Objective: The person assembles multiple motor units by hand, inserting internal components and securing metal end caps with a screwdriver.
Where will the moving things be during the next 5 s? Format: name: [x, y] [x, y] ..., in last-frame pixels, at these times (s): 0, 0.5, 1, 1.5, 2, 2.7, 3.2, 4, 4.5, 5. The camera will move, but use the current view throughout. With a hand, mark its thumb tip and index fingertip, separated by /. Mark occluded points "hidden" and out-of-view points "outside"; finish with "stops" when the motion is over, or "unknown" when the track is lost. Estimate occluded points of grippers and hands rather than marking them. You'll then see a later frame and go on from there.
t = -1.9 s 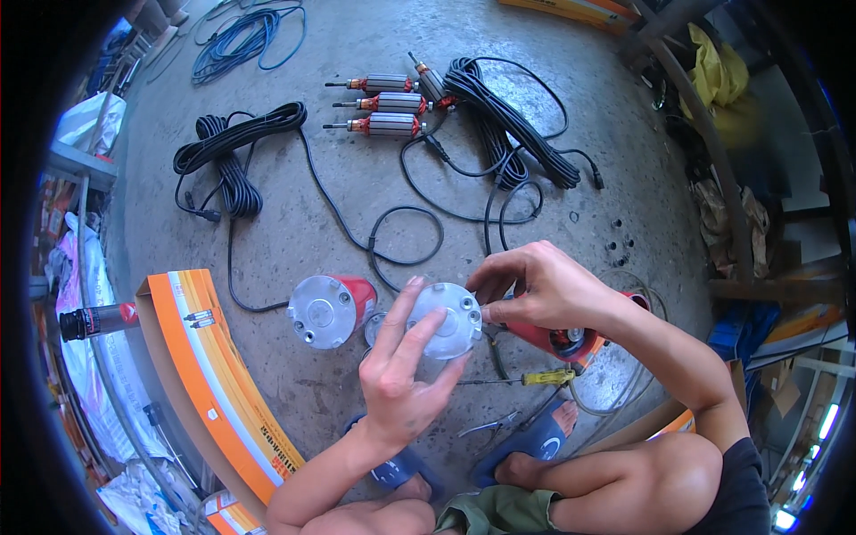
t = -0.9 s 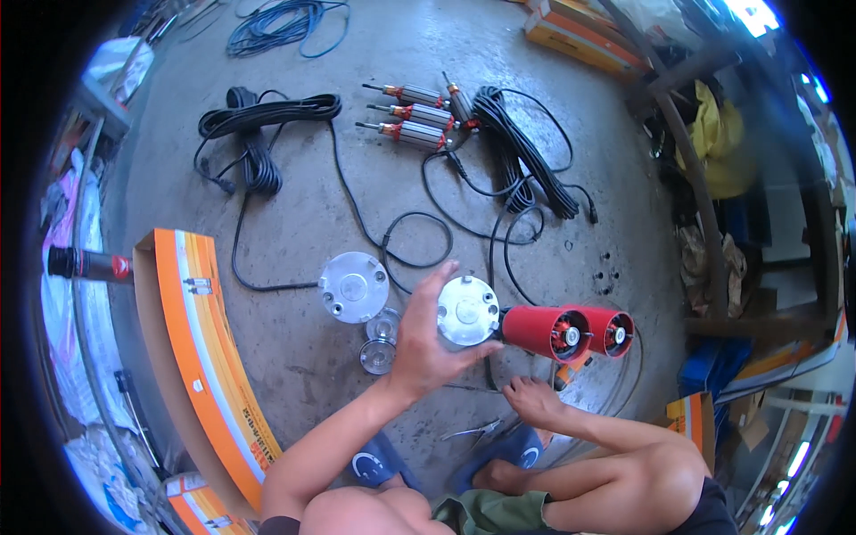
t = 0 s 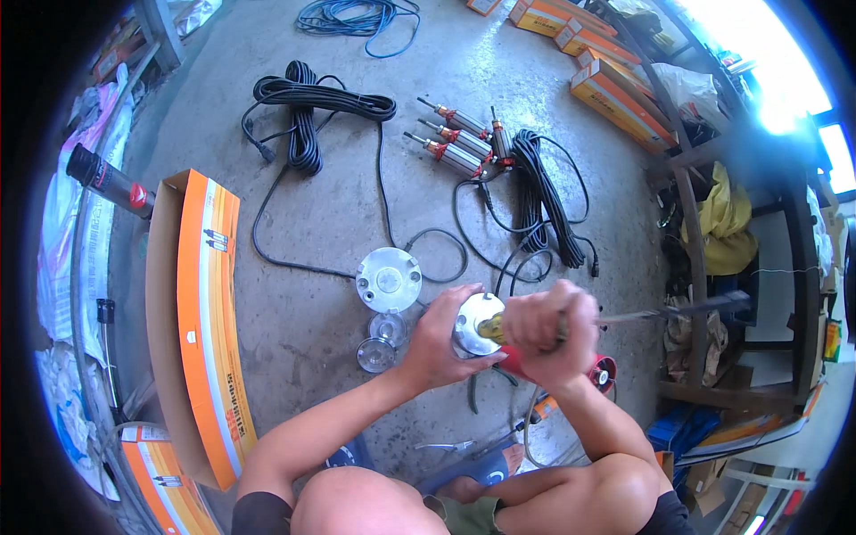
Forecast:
yellow-handled socket screwdriver: [588, 322] [596, 330] [574, 309] [601, 330] [567, 332] [632, 318] [554, 309] [598, 338] [651, 314] [663, 314]
right hand: [574, 295]/[549, 332] [575, 302]/[553, 338] [544, 285]/[538, 323] [575, 305]/[552, 340] [533, 311]/[519, 339] [601, 280]/[566, 321] [546, 293]/[538, 328] [567, 316]/[558, 346] [628, 291]/[598, 325] [629, 279]/[598, 322]

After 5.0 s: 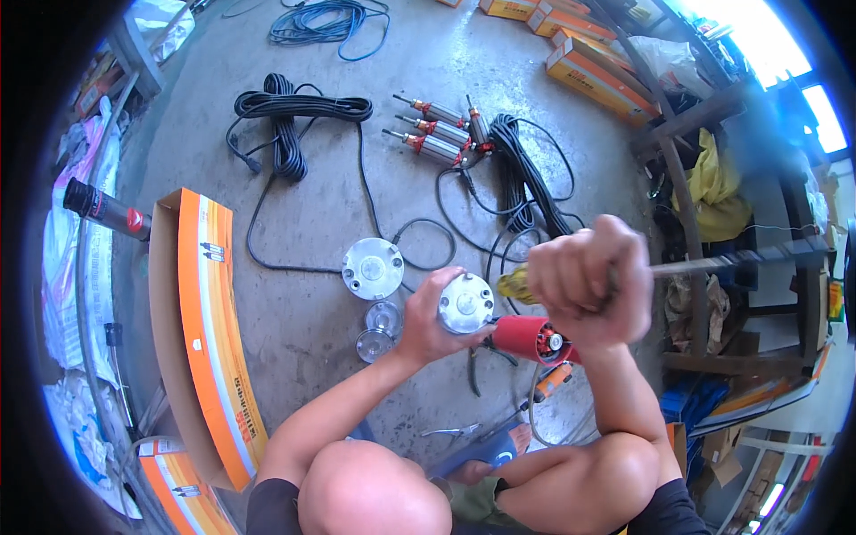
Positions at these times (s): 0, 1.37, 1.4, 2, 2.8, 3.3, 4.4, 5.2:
yellow-handled socket screwdriver: [639, 273] [510, 432] [511, 431] [524, 410] [531, 419] stops
round silver end cap: [374, 345] [374, 345] [374, 345] [374, 345] [365, 357] [497, 402] [520, 388] [557, 341]
thin metal washer: hidden hidden hidden hidden [556, 266] [614, 282] [577, 328] hidden
left hand: [492, 330]/[461, 273] [448, 334]/[459, 259] [448, 335]/[467, 265] [431, 367]/[461, 333] [368, 372]/[366, 336] [476, 404]/[493, 384] [503, 340]/[526, 400] [550, 375]/[554, 306]
right hand: [598, 240]/[575, 286] [501, 437]/[509, 436] [506, 438]/[513, 436] [527, 420]/[529, 416] [550, 271]/[554, 263] [618, 278]/[612, 281] [559, 371]/[579, 331] [574, 347]/[574, 332]

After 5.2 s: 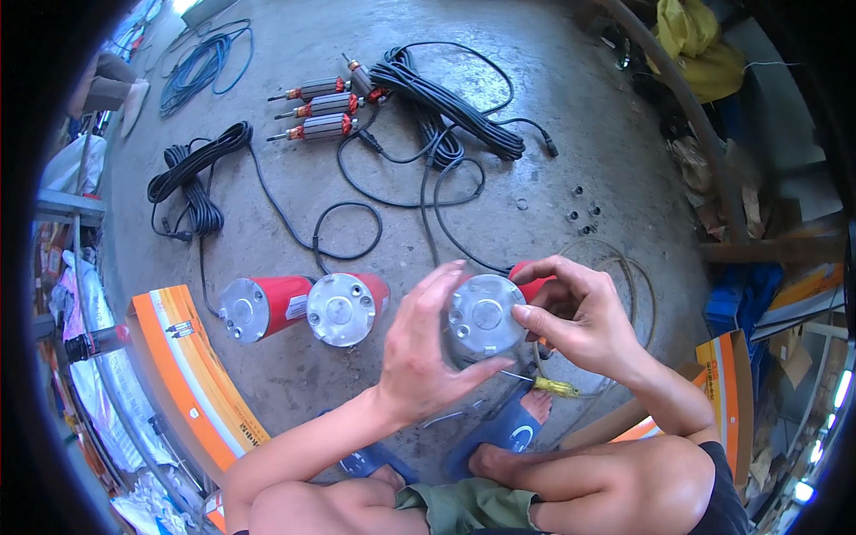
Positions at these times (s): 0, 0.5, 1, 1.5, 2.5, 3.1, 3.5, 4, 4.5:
yellow-handled socket screwdriver: [538, 383] [538, 383] [538, 383] [538, 383] [538, 383] [589, 379] [733, 359] [573, 339] [569, 322]
round silver end cap: [486, 316] [497, 317] [496, 315] [494, 312] [491, 312] [497, 310] [498, 309] [505, 314] [507, 310]
left hand: [502, 358]/[458, 271] [508, 354]/[478, 283] [506, 348]/[489, 295] [504, 347]/[494, 302] [500, 350]/[492, 299] [527, 350]/[477, 263] [528, 339]/[482, 267] [534, 340]/[489, 269] [533, 337]/[490, 266]
right hand: [521, 313]/[522, 287] [545, 294]/[543, 275] [538, 310]/[532, 294] [535, 310]/[529, 293] [596, 283]/[597, 287] [577, 397]/[571, 383] [765, 336]/[712, 363] [574, 294]/[555, 328] [543, 284]/[540, 313]

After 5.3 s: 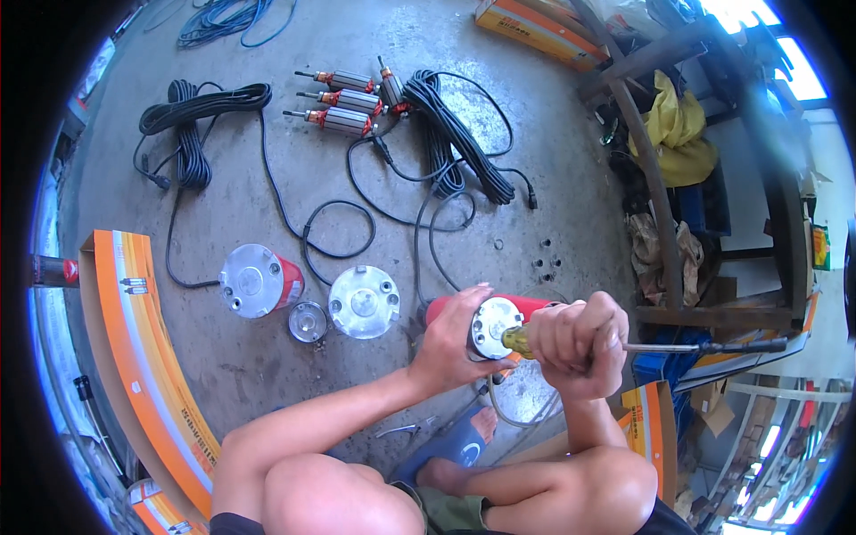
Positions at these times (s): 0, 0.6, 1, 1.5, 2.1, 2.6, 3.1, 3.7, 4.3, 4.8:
yellow-handled socket screwdriver: [618, 346] [606, 321] [587, 321] [606, 315] [589, 323] [666, 313] [578, 328] [484, 322] [490, 316] [489, 308]
round silver end cap: [496, 328] [493, 330] [493, 329] [492, 331] [492, 330] [495, 331] [488, 331] [430, 302] [437, 299] [442, 301]
left hand: [514, 366]/[488, 294] [516, 365]/[490, 291] [515, 363]/[491, 291] [513, 366]/[491, 293] [510, 361]/[489, 291] [507, 362]/[508, 297] [491, 350]/[505, 299] [397, 256]/[444, 283] [402, 256]/[451, 284] [410, 257]/[459, 288]
right hand: [590, 320]/[577, 346] [585, 297]/[571, 324] [572, 303]/[560, 329] [593, 294]/[579, 324] [582, 308]/[566, 328] [632, 296]/[620, 321] [550, 330]/[532, 332] [480, 353]/[492, 316] [485, 345]/[493, 316] [485, 346]/[498, 314]

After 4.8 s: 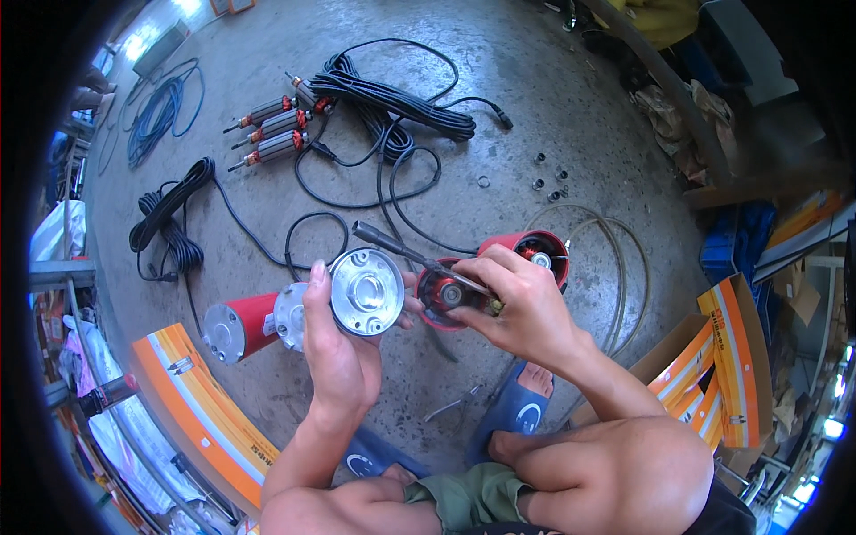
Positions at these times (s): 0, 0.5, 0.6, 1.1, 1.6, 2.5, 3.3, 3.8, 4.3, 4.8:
yellow-handled socket screwdriver: [441, 272] [458, 346] [473, 336] [515, 234] [502, 235] [479, 229] [560, 255] [555, 298] [560, 293] [533, 279]
round silver end cap: [366, 290] [409, 296] [418, 293] [457, 297] [451, 298] [455, 296] [455, 293] [454, 291] [453, 295] [459, 292]
left hand: [307, 264]/[386, 267] [344, 272]/[386, 240] [363, 272]/[401, 248] [484, 346]/[402, 265] [480, 333]/[411, 263] [472, 329]/[447, 279] [473, 326]/[433, 260] [477, 321]/[432, 256] [474, 321]/[431, 256] [490, 320]/[433, 248]
right hand: [462, 313]/[460, 273] [453, 349]/[444, 300] [471, 328]/[462, 291] [488, 287]/[486, 270] [480, 290]/[481, 268] [495, 282]/[482, 264] [582, 216]/[500, 278] [552, 232]/[499, 301] [518, 245]/[497, 296] [500, 240]/[489, 271]

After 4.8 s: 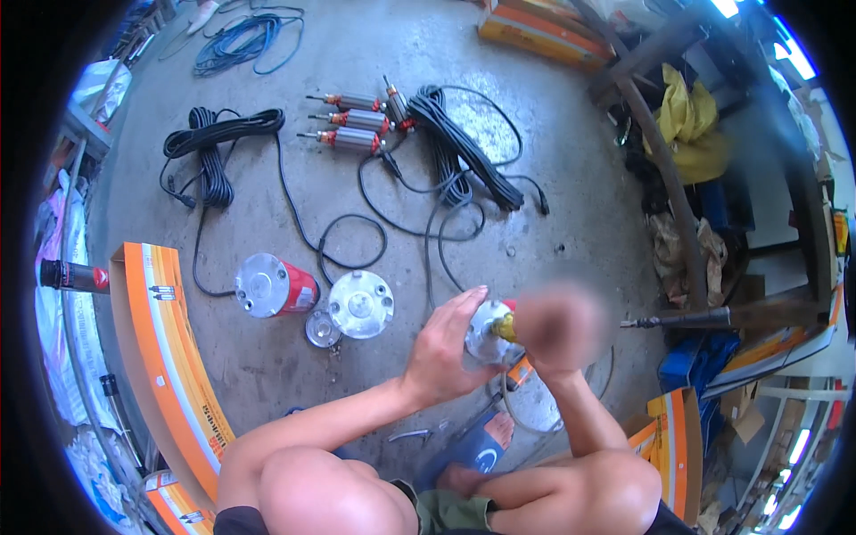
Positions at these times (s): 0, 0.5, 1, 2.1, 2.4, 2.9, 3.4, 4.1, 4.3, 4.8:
yellow-handled socket screwdriver: [609, 324] [585, 300] [654, 332] [574, 386] stops
round silver end cap: [322, 328] [322, 328] hidden hidden [438, 416] [567, 401] [602, 374] [627, 324] [614, 315] [607, 315]
thin metal washer: [510, 251] [510, 251] hidden [515, 251] [583, 273] [566, 320] [566, 324] hidden hidden hidden
left hand: [501, 363]/[485, 291] [506, 365]/[486, 295] [493, 368]/[498, 306] [333, 350]/[316, 329] [416, 452]/[396, 413] [524, 447]/[508, 417] [536, 407]/[531, 402] [553, 403]/[535, 371] [556, 391]/[547, 328] [558, 367]/[537, 305]
right hand: [568, 301]/[538, 321] [578, 277]/[558, 318] [666, 315]/[647, 332] [506, 258]/[508, 249] [577, 278]/[575, 279] [547, 347]/[556, 324] [548, 349]/[555, 322] [601, 351]/[593, 339] [584, 332]/[577, 322] [579, 331]/[573, 317]

